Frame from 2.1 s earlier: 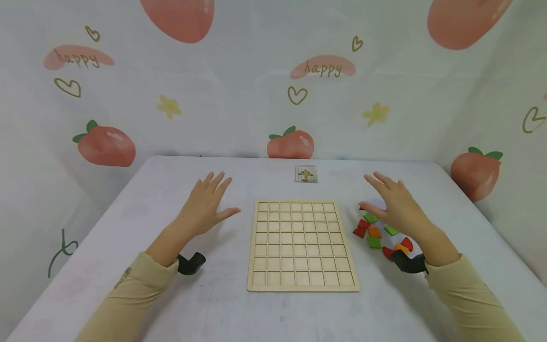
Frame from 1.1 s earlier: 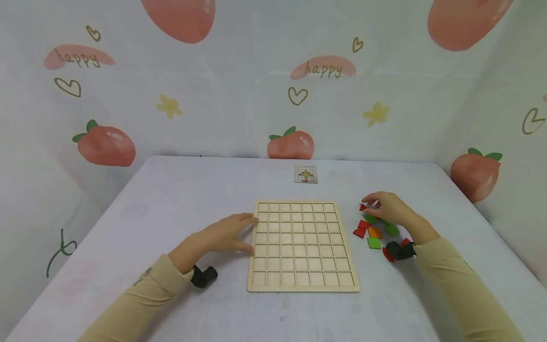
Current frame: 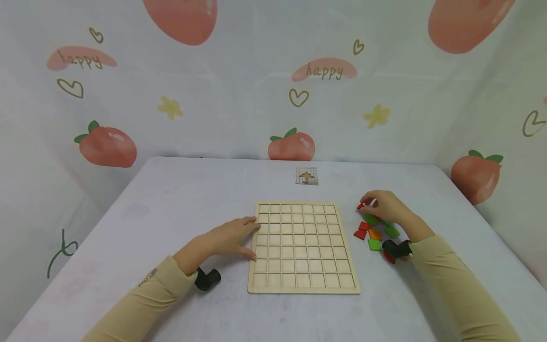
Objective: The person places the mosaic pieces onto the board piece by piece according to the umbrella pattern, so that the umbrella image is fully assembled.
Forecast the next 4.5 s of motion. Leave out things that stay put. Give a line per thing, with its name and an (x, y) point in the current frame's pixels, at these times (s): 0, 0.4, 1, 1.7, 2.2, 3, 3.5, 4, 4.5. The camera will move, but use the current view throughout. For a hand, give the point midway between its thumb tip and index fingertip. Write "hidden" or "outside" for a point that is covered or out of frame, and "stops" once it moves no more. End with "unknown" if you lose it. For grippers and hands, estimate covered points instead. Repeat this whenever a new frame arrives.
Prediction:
red triangle mosaic piece: (361, 206) (340, 207) (312, 215) (297, 218) stops
right hand: (360, 209) (340, 211) (311, 218) (295, 220) (295, 222) (320, 210) (358, 216) (364, 225) (361, 229)

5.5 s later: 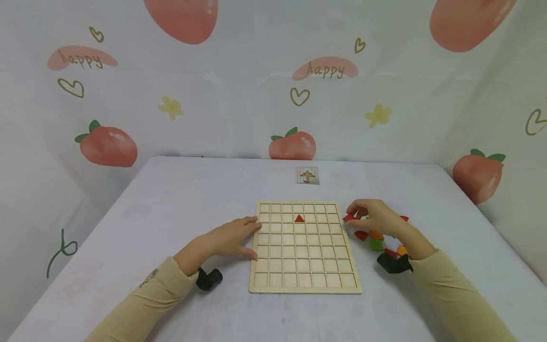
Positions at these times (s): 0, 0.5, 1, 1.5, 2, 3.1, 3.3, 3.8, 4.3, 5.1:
red quarter-circle mosaic piece: (349, 218) (326, 223) (315, 225) (310, 228) stops
red quarter-circle mosaic piece: (362, 235) (362, 235) (362, 235) (362, 235) (362, 235) (362, 235) (362, 235) (362, 235) (360, 235) (342, 232)
right hand: (347, 223) (323, 227) (311, 230) (307, 234) (307, 228) (322, 218) (337, 220) (360, 239) (358, 240) (339, 238)

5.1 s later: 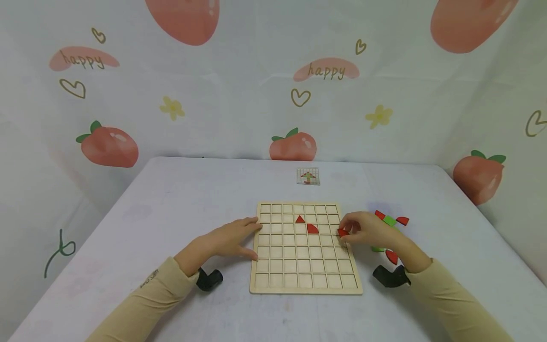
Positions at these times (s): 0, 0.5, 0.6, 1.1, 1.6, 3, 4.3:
red quarter-circle mosaic piece: (343, 233) (326, 237) stops
green square mosaic piece: (378, 249) (378, 249) (378, 249) (378, 249) (378, 249) (362, 238) (314, 239)
right hand: (340, 239) (324, 243) (323, 242) (327, 239) (357, 229) (358, 243) (310, 243)

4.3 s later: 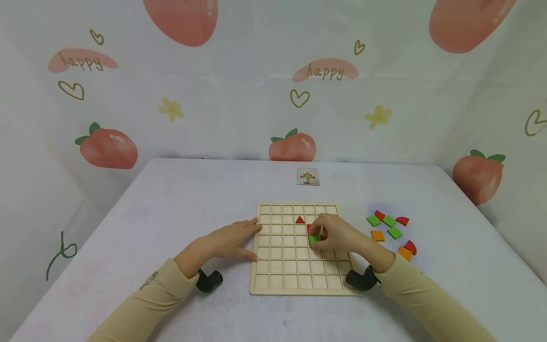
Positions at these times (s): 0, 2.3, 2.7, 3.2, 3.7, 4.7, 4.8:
green square mosaic piece: (373, 220) (373, 220) (373, 220) (365, 217) (331, 222) (301, 229) (301, 229)
right hand: (310, 244) (376, 227) (376, 226) (366, 222) (331, 225) (300, 233) (300, 233)

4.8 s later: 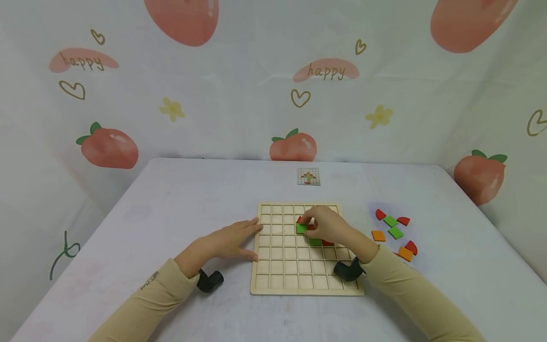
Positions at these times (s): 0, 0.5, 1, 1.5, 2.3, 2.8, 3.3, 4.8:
orange square mosaic piece: (378, 236) (378, 236) (378, 236) (377, 235) (376, 234) (374, 235) (356, 230) (302, 239)
right hand: (300, 233) (299, 233) (302, 230) (338, 223) (372, 241) (370, 240) (352, 235) (296, 244)

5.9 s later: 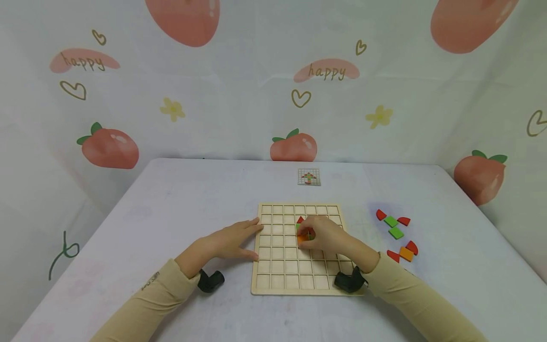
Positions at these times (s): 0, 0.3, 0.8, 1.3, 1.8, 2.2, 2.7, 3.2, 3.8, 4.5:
green square mosaic piece: (391, 221) (391, 221) (391, 221) (391, 221) (391, 221) (389, 220) (388, 216) (360, 218) (329, 224) (299, 237)
right hand: (296, 244) (298, 242) (326, 227) (370, 212) (391, 221) (390, 224) (387, 220) (359, 221) (326, 228) (296, 242)

